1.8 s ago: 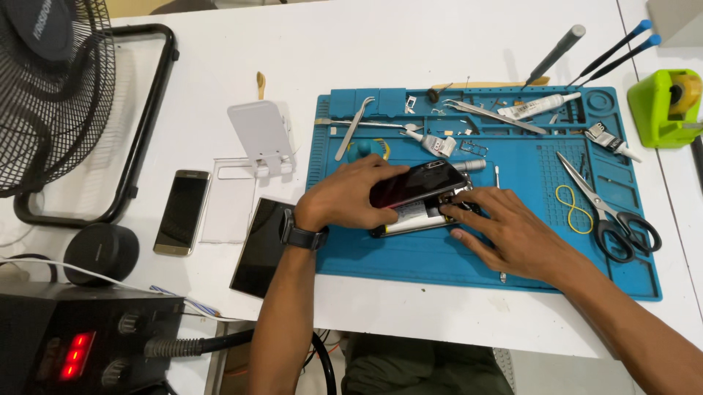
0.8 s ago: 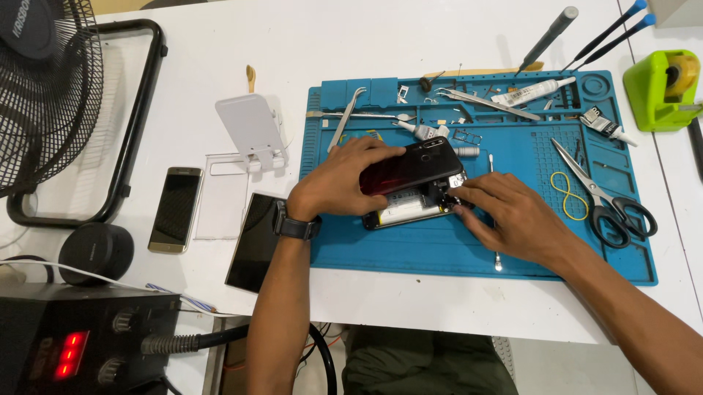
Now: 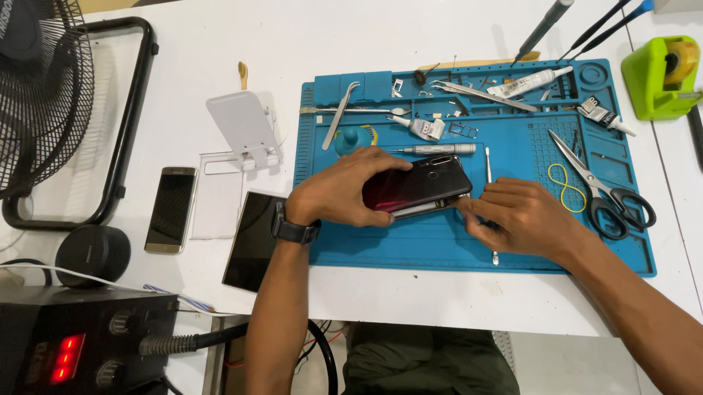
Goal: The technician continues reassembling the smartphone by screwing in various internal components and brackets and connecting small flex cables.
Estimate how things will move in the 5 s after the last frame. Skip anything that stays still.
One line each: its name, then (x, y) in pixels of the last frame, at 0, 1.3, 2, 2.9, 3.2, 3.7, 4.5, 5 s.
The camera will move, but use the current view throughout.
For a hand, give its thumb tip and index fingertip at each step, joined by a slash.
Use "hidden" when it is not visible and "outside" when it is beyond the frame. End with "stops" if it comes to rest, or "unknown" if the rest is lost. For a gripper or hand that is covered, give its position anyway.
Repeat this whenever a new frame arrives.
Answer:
dark red phone back cover: (417, 184) (422, 184) (423, 182) (430, 185) (429, 186) (438, 183) (500, 173) (500, 161)
red-edged black smartphone: (420, 208) (420, 208) (420, 208) (435, 189) (434, 190) (446, 184) (516, 168) (518, 154)
left hand: (390, 222)/(412, 167) (397, 224)/(416, 167) (402, 223)/(417, 166) (416, 225)/(417, 160) (425, 207)/(413, 160) (440, 187)/(440, 164) (488, 194)/(487, 175) (454, 156)/(462, 149)
right hand: (462, 210)/(463, 213) (463, 207)/(462, 212) (473, 203)/(451, 205) (465, 196)/(465, 170) (463, 199)/(465, 175) (486, 178)/(476, 162) (569, 147)/(548, 146) (586, 125)/(550, 129)

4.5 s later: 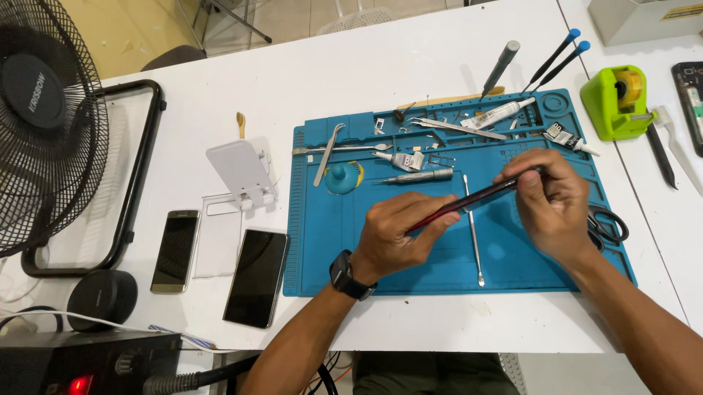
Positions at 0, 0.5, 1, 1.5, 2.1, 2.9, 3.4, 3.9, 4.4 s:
dark red phone back cover: (467, 201) (469, 189) (471, 175) (445, 204) (445, 225) (470, 192) (470, 205) hidden hidden
red-edged black smartphone: (467, 199) (469, 186) (471, 175) (444, 204) (445, 201) (470, 190) (472, 201) (529, 168) (503, 190)
left hand: (456, 221)/(454, 203) (422, 188)/(430, 182) (427, 203)/(435, 182) (395, 188)/(396, 219) (402, 216)/(433, 176) (455, 219)/(455, 190) (465, 226)/(452, 205) (438, 151)/(442, 139) (451, 152)/(460, 139)
right hand: (525, 174)/(509, 173) (542, 152)/(514, 157) (543, 146)/(514, 157) (485, 188)/(487, 213) (484, 200)/(489, 196) (493, 188)/(518, 151) (486, 199)/(491, 179) (555, 129)/(547, 117) (513, 147)/(505, 140)

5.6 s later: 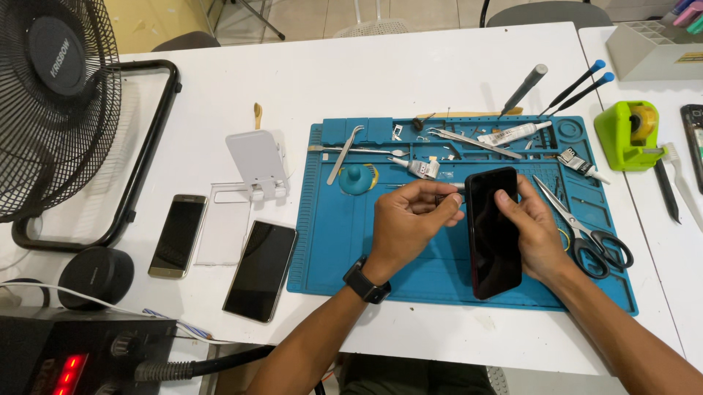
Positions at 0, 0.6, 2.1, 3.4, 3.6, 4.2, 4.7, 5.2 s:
red-edged black smartphone: (493, 233) (491, 232) (346, 99) stops
opened phone with exposed battery: (694, 143) (694, 143) (694, 143) outside outside outside (560, 163) (415, 248)
left hand: (458, 198)/(456, 186) (461, 198)/(455, 184) (333, 88)/(316, 76) (699, 157)/(692, 164) (702, 159)/(692, 173) outside (546, 163)/(552, 154) (421, 219)/(425, 226)
right hand: (500, 194)/(492, 184) (498, 194)/(491, 185) (461, 227)/(454, 194) (687, 177)/outside (691, 181)/outside outside (604, 185)/(600, 213) (478, 222)/(489, 226)

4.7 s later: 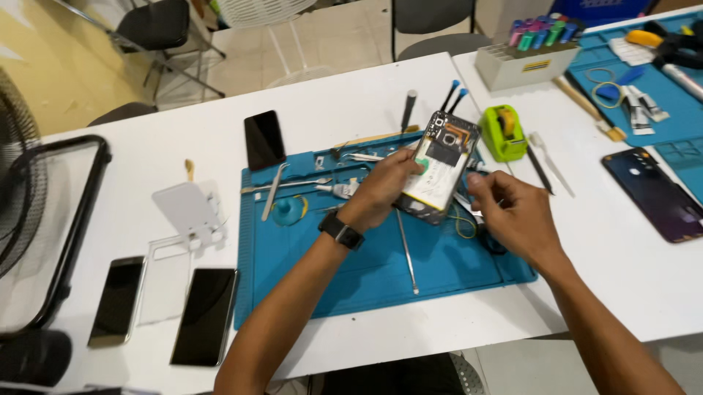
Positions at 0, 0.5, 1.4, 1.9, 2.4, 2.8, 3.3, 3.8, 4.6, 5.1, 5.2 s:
opened phone with exposed battery: (437, 167) (334, 267) (344, 258) stops
silver precision screwdriver: (349, 208) (349, 208) (349, 208) (349, 208) (362, 193) (344, 201) (350, 204) stops
thin metal spudger: (406, 250) (406, 250) (434, 226) (429, 216) (423, 207) (418, 199) stops
left hand: (424, 169)/(432, 160) (339, 238)/(346, 244) (290, 194)/(293, 192) (299, 204)/(290, 194) (357, 205)/(357, 188) (355, 212)/(338, 172) (358, 216)/(349, 177) (357, 218)/(352, 179) stops
right hand: (466, 178)/(472, 201) (387, 230)/(400, 231) (422, 202)/(432, 199) (377, 213)/(372, 186) (370, 193)/(365, 178) (378, 277)/(368, 218) (381, 280)/(372, 227) stops

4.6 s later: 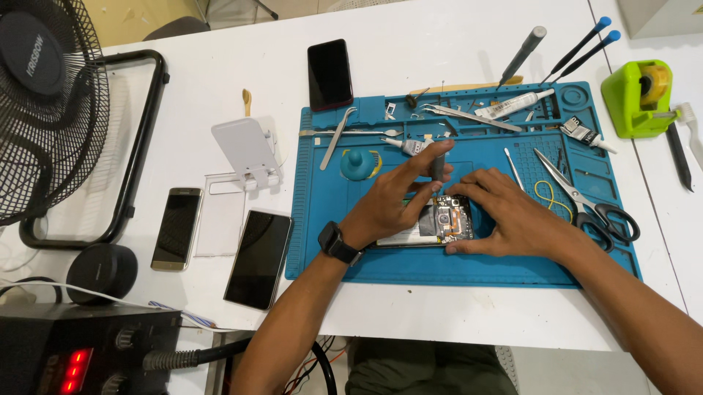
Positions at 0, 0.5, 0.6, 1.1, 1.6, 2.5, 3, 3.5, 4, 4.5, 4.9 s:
silver precision screwdriver: (438, 167) (437, 168) (437, 168) (442, 171) (437, 172) (439, 174) (434, 165) (443, 166) (457, 172) (458, 170) (461, 177)
left hand: (438, 184)/(446, 139) (436, 186)/(444, 140) (436, 185)/(443, 140) (456, 187)/(455, 148) (431, 165)/(444, 141) (437, 171)/(447, 145) (444, 181)/(431, 130) (455, 192)/(444, 146) (457, 197)/(461, 152) (476, 192)/(466, 148) (458, 169)/(469, 148)
right hand: (447, 252)/(447, 193) (446, 253)/(445, 193) (445, 252)/(446, 192) (447, 250)/(444, 193) (447, 252)/(445, 194) (451, 261)/(446, 193) (456, 216)/(448, 189) (466, 227)/(454, 190) (466, 235)/(451, 183) (467, 234)/(454, 185) (468, 234)/(461, 197)

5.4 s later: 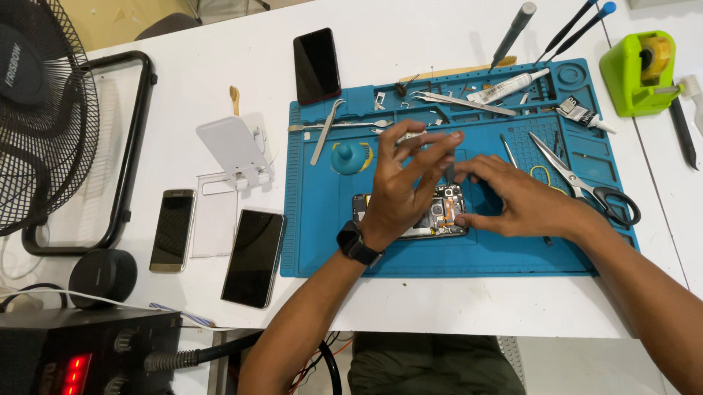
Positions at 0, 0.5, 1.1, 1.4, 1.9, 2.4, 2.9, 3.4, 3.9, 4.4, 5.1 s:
silver precision screwdriver: (448, 167) (446, 159) (457, 159) (467, 167) (460, 165) (449, 166) (463, 180) (456, 178) (459, 178) (460, 177) (451, 176)
left hand: (447, 160)/(455, 139) (456, 178)/(447, 138) (452, 179)/(463, 134) (470, 177)/(478, 146) (458, 161)/(464, 139) (460, 189)/(453, 139) (459, 201)/(471, 156) (455, 179)/(462, 157) (458, 181)/(464, 159) (467, 191)/(466, 154) (460, 205)/(455, 150)
right hand: (460, 225)/(447, 176) (461, 223)/(451, 179) (463, 223)/(454, 163) (462, 237)/(462, 169) (463, 247)/(454, 149) (467, 247)/(457, 147) (467, 246)/(456, 149) (465, 249)/(455, 146) (466, 248)/(453, 147) (466, 247)/(453, 157) (466, 247)/(458, 187)

